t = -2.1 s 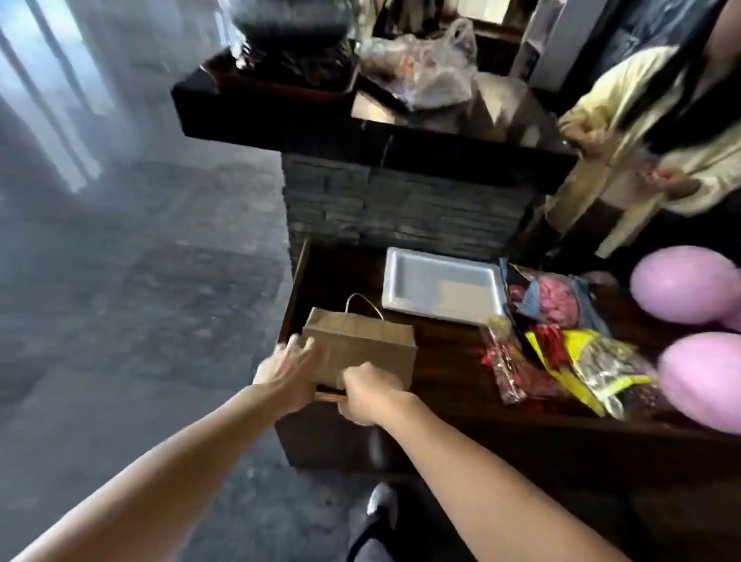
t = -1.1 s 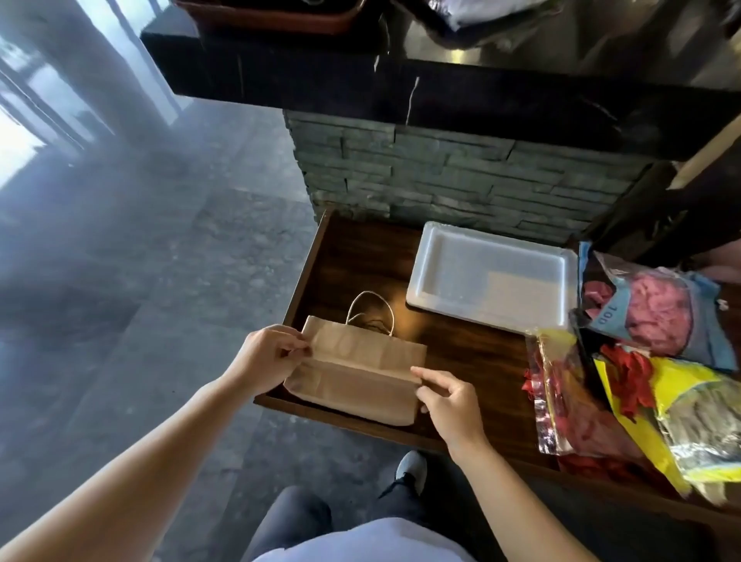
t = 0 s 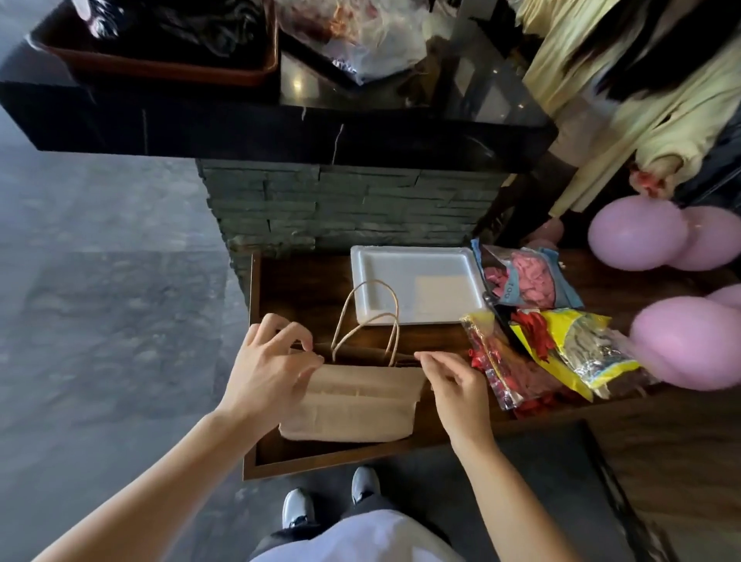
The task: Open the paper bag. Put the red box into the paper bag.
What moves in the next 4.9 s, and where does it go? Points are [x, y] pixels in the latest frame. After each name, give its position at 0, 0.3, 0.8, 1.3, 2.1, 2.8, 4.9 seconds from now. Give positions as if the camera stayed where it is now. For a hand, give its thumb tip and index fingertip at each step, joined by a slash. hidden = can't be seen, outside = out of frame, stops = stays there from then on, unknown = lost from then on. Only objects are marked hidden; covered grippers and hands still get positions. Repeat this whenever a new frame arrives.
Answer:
brown paper bag: [352, 400] [361, 393] [411, 390] [412, 348] [434, 338] [395, 367] [389, 380]
small round paper cup: hidden hidden hidden [376, 363] [376, 363] hidden [358, 365]
left hand: [314, 371]/[319, 365] [316, 377]/[325, 359] [331, 372]/[352, 361] [332, 405]/[371, 384] [401, 411]/[400, 394] [389, 403]/[367, 427] [359, 406]/[354, 395]
right hand: [424, 359]/[416, 355] [409, 335]/[402, 332] [392, 335]/[383, 338] [413, 275]/[405, 285] [375, 340]/[389, 351] [370, 379]/[362, 397] [373, 371]/[371, 364]

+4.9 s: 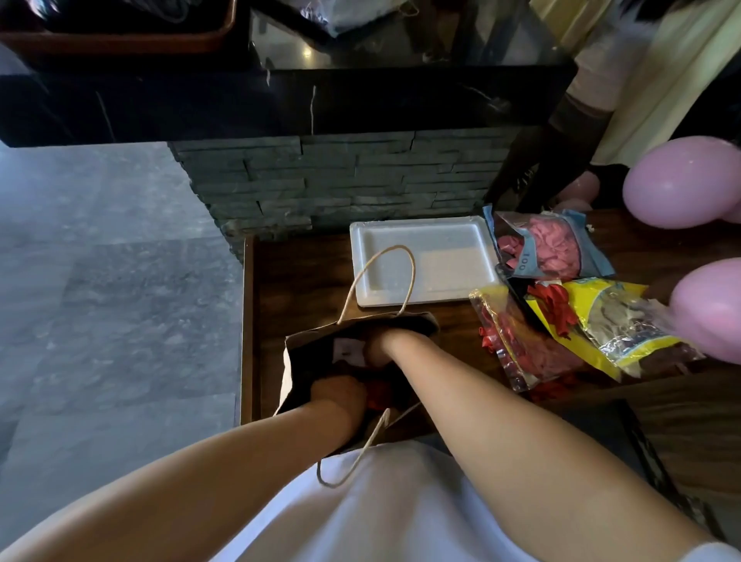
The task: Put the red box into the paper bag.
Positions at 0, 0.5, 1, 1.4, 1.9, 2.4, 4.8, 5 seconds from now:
red box: [377, 396] [377, 397] [376, 398] [353, 385] [339, 360] [362, 353] [373, 378] [362, 387]

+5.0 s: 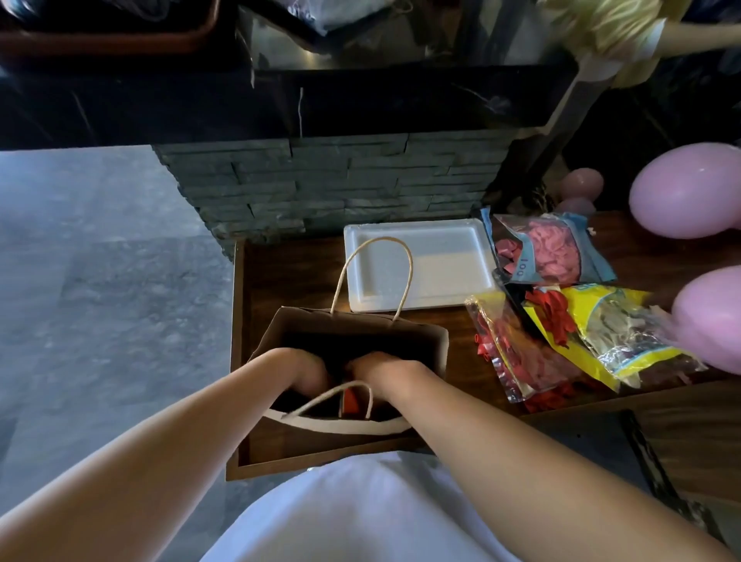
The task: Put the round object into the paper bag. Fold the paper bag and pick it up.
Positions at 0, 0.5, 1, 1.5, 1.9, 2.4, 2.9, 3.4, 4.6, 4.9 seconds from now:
brown paper bag: [351, 369] [351, 369] [351, 369] [351, 369] [351, 369] [351, 369] [351, 372] [352, 392] [347, 395] [349, 389]
red box: [351, 400] [354, 396] [351, 400] [348, 400] [353, 402] [369, 388] [369, 388] hidden hidden hidden
small round paper cup: hidden [306, 379] [311, 389] [322, 383] [319, 395] [313, 384] [313, 384] hidden hidden hidden
left hand: [328, 373]/[326, 380] [331, 355]/[327, 358] [334, 374]/[331, 381] [311, 382]/[323, 375] [326, 364]/[316, 374] [224, 349]/[236, 321] [289, 434]/[292, 400] [282, 399]/[288, 394] [299, 388]/[300, 388] [335, 401]/[339, 393]
right hand: [347, 377]/[345, 375] [355, 372]/[356, 383] [344, 398]/[349, 389] [345, 397]/[349, 378] [358, 403]/[354, 386] [483, 439]/[472, 392] [401, 424]/[402, 389] [408, 405]/[408, 376] [385, 389]/[385, 387] [381, 394]/[381, 387]

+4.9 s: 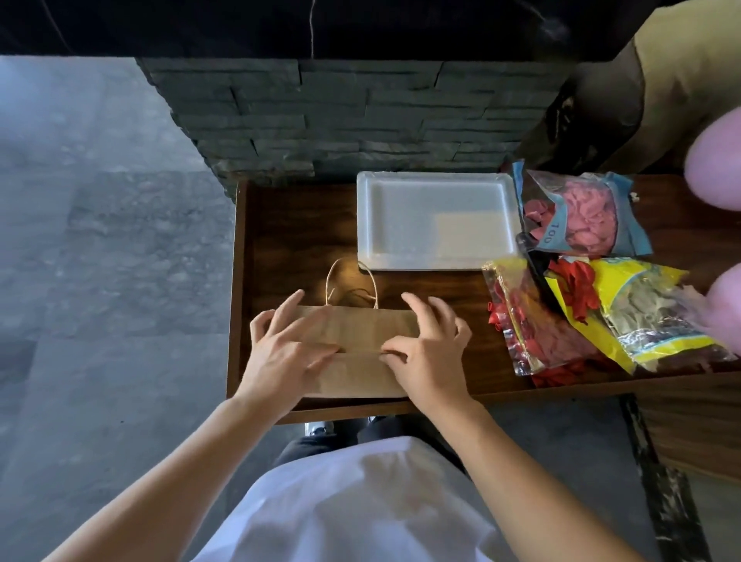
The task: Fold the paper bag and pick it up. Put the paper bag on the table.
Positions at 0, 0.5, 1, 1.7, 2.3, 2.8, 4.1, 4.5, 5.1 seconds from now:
brown paper bag: [351, 351] [351, 336] [349, 347] [65, 490] hidden hidden hidden hidden hidden
left hand: [335, 364]/[340, 357] [301, 336]/[302, 323] [284, 360]/[307, 334] outside unknown
right hand: [383, 360]/[384, 353] [408, 340]/[402, 330] [402, 361]/[383, 323] [147, 451]/[100, 430] unknown

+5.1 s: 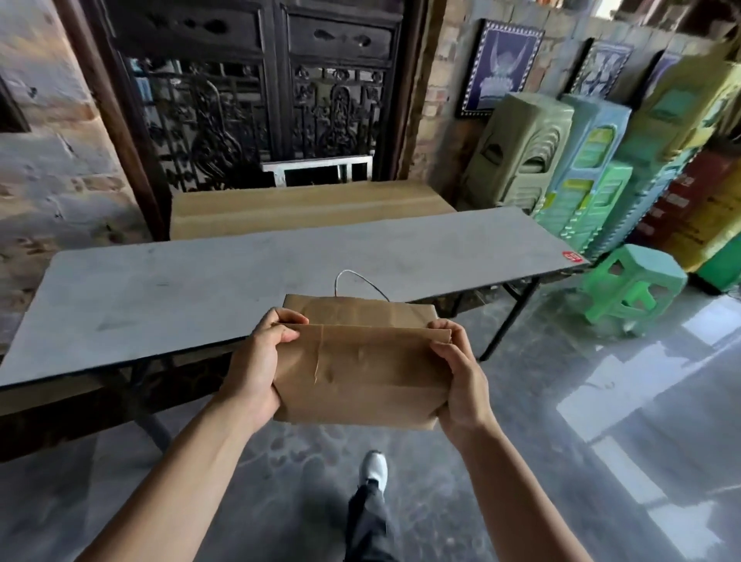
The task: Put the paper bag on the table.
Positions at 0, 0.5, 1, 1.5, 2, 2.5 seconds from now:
brown paper bag: [361, 364] [346, 217] [333, 209] [322, 226] [322, 239] [323, 243]
left hand: [295, 337]/[306, 324] [307, 211]/[313, 200] [301, 203]/[304, 197] [298, 228]/[303, 219] [319, 239]/[321, 236] [292, 246]/[293, 237]
right hand: [431, 349]/[425, 333] [381, 208]/[377, 204] [364, 203]/[361, 200] [349, 227]/[345, 224] [325, 235]/[322, 240] [355, 245]/[350, 238]

